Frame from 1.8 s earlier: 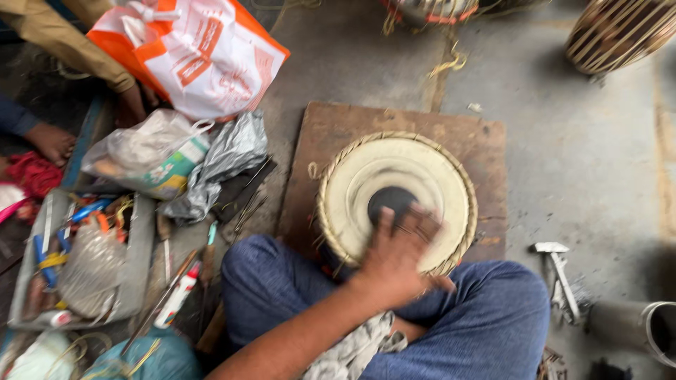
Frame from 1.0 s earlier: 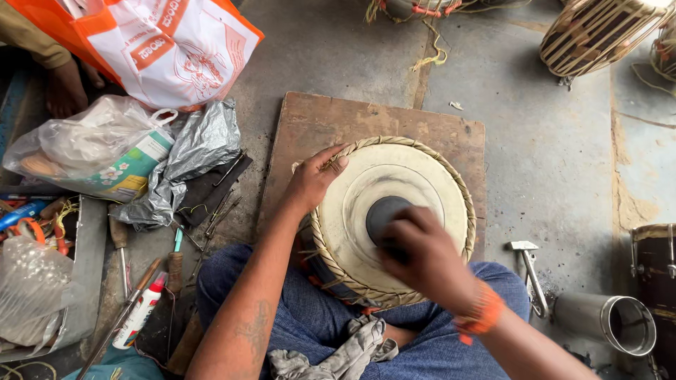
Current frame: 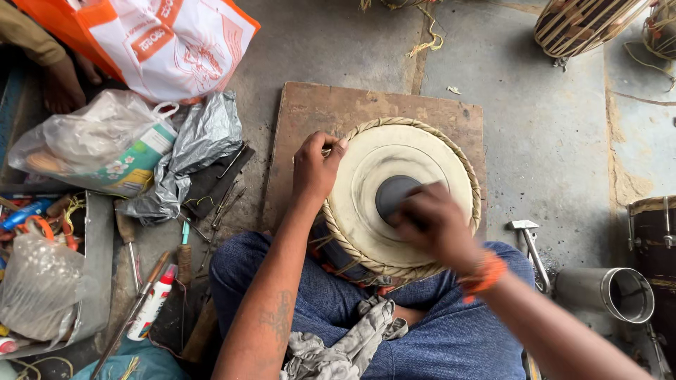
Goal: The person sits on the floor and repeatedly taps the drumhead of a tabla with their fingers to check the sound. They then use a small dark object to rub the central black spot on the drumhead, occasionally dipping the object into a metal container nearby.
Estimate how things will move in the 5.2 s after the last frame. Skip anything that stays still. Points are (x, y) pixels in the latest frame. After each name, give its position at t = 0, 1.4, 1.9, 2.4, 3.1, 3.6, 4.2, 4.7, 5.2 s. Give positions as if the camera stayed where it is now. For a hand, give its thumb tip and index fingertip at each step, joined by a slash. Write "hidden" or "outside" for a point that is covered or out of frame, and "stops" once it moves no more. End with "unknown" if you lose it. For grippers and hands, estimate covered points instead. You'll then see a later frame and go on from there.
small dark rubbing stone: (414, 221) (411, 155) (379, 176) (375, 201) (390, 150) (378, 164) (368, 168) (366, 188) (372, 196)
left hand: (345, 141)/(335, 145) (330, 157)/(314, 154) (357, 140)/(356, 123) (346, 133)/(345, 122) (364, 135)/(361, 115) (354, 139)/(345, 117) (356, 139)/(355, 122) (347, 137)/(344, 123) (348, 132)/(346, 120)
right hand: (390, 222)/(398, 212) (397, 163)/(404, 153) (371, 181)/(372, 167) (367, 202)/(375, 192) (377, 159)/(383, 146) (373, 167)/(377, 157) (358, 171)/(365, 162) (362, 191)/(367, 182) (363, 201)/(370, 189)

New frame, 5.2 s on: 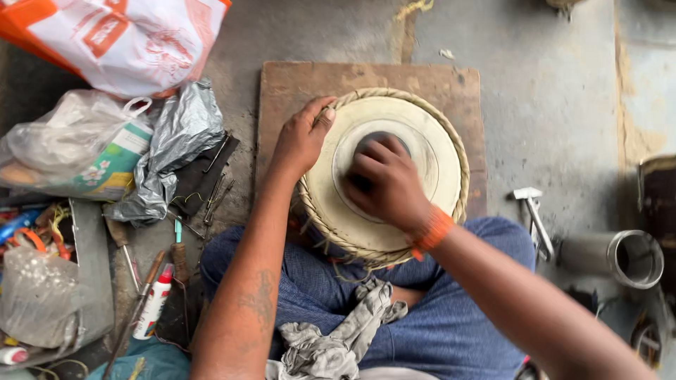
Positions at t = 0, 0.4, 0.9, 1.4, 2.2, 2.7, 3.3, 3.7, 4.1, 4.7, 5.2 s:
tabla drum with cream head and black spot: (383, 177) (383, 177) (384, 162) (386, 173) (395, 179) (388, 177) (380, 175) (382, 176) (386, 181) (385, 182) (391, 178)
small dark rubbing stone: (360, 182) (414, 145) (392, 128) (363, 116) (409, 169) (411, 151) (413, 162) (353, 140) (381, 206) (367, 213) (405, 200)
left hand: (331, 113)/(328, 100) (325, 123)/(321, 109) (321, 132)/(294, 108) (316, 133)/(301, 123) (341, 126)/(323, 105) (328, 117)/(324, 110) (317, 128)/(295, 111) (310, 130)/(302, 119) (332, 117)/(322, 105) (334, 115)/(324, 109) (320, 131)/(314, 131)
right hand: (351, 187)/(357, 174) (393, 145)/(404, 136) (371, 128)/(385, 122) (347, 121)/(356, 109) (387, 174)/(391, 167) (392, 150)/(400, 141) (392, 164)/(403, 155) (340, 144)/(346, 132) (368, 204)/(374, 192) (360, 211)/(365, 203) (386, 204)/(394, 195)

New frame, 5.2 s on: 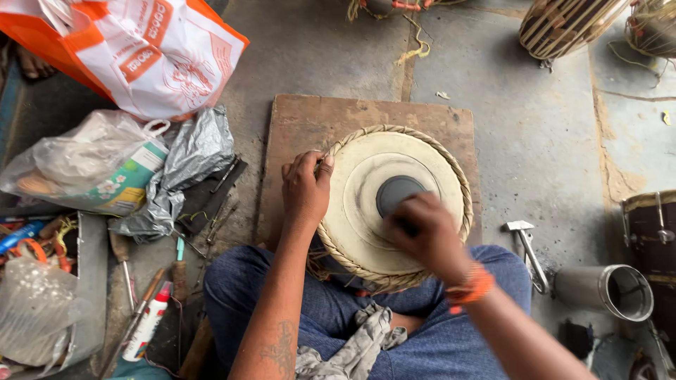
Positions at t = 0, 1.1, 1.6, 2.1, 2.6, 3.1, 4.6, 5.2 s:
small dark rubbing stone: (407, 227) (434, 177) (418, 156) (394, 151) (375, 152) (359, 171) (407, 174) (366, 161)
left hand: (328, 161)/(321, 160) (357, 153)/(346, 131) (335, 166)/(310, 161) (343, 154)/(338, 137) (320, 159)/(314, 146) (341, 142)/(338, 131) (344, 150)/(343, 133) (331, 154)/(335, 138)
right hand: (389, 231)/(397, 222) (413, 177)/(421, 170) (403, 155)/(412, 147) (378, 152)/(386, 144) (362, 154)/(368, 146) (353, 174)/(360, 166) (392, 185)/(399, 177) (353, 167)/(361, 162)

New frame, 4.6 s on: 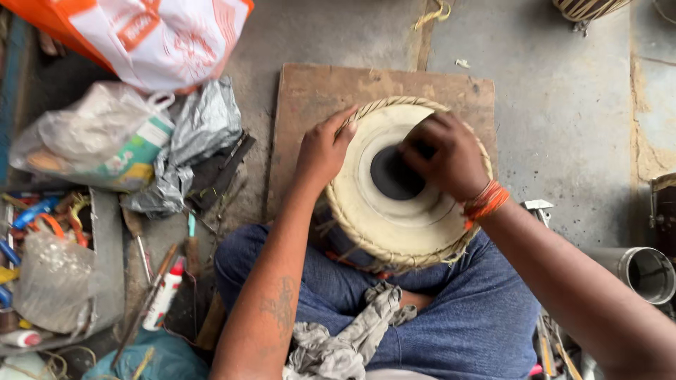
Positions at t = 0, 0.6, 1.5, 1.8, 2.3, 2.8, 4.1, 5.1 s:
small dark rubbing stone: (423, 149) (379, 135) (392, 204) (393, 184) (376, 148) (407, 191) (431, 188) (436, 174)
left hand: (355, 123)/(355, 105) (342, 127)/(347, 110) (338, 120)/(334, 109) (352, 134)/(333, 113) (348, 125)/(342, 111) (348, 130)/(332, 112) (339, 138)/(320, 122) (337, 139)/(326, 130)
right hand: (406, 160)/(414, 152) (365, 141)/(374, 136) (386, 192)/(392, 184) (383, 180)/(387, 168) (363, 163)/(367, 155) (392, 187)/(398, 182) (410, 190)/(415, 183) (412, 178)/(416, 173)

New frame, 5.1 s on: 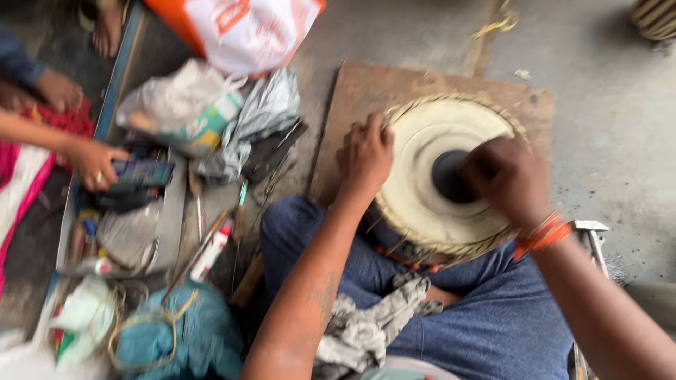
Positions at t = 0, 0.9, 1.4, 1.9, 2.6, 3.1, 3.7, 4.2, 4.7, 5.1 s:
small dark rubbing stone: (484, 169) (438, 146) (443, 140) (441, 173) (436, 160) (437, 152) (451, 126) (423, 179) (495, 151) (485, 142)
left hand: (389, 130)/(380, 120) (384, 131)/(386, 103) (388, 137)/(375, 123) unknown
right hand: (459, 171)/(463, 166) (426, 159)/(430, 150) (428, 151)/(433, 143) (436, 161)/(441, 151) (424, 166)/(430, 156) (424, 163)/(430, 152) (427, 143)/(435, 138) (425, 163)/(431, 153) (461, 162)/(470, 159) (458, 156)/(468, 149)

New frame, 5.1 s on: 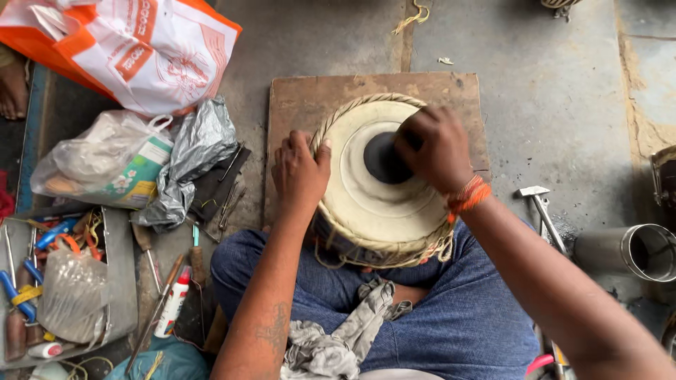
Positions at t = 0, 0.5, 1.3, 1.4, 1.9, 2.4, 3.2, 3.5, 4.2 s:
small dark rubbing stone: (412, 140) (382, 190) (369, 115) (362, 168) (390, 154) (391, 166) (353, 153) (352, 166) (356, 156)
left hand: (325, 143)/(308, 132) (324, 137)/(319, 127) (309, 140)/(302, 136) (317, 133)/(299, 120) (315, 135)/(310, 127) (328, 136)/(322, 113) (325, 137)/(319, 118) (317, 144)/(306, 126) (121, 297)/outside
right hand: (392, 158)/(398, 149) (381, 169)/(384, 156) (354, 140)/(358, 130) (354, 161)/(359, 153) (378, 161)/(383, 153) (378, 164)/(382, 154) (347, 153)/(348, 143) (344, 157)/(346, 148) (347, 149)/(354, 138)

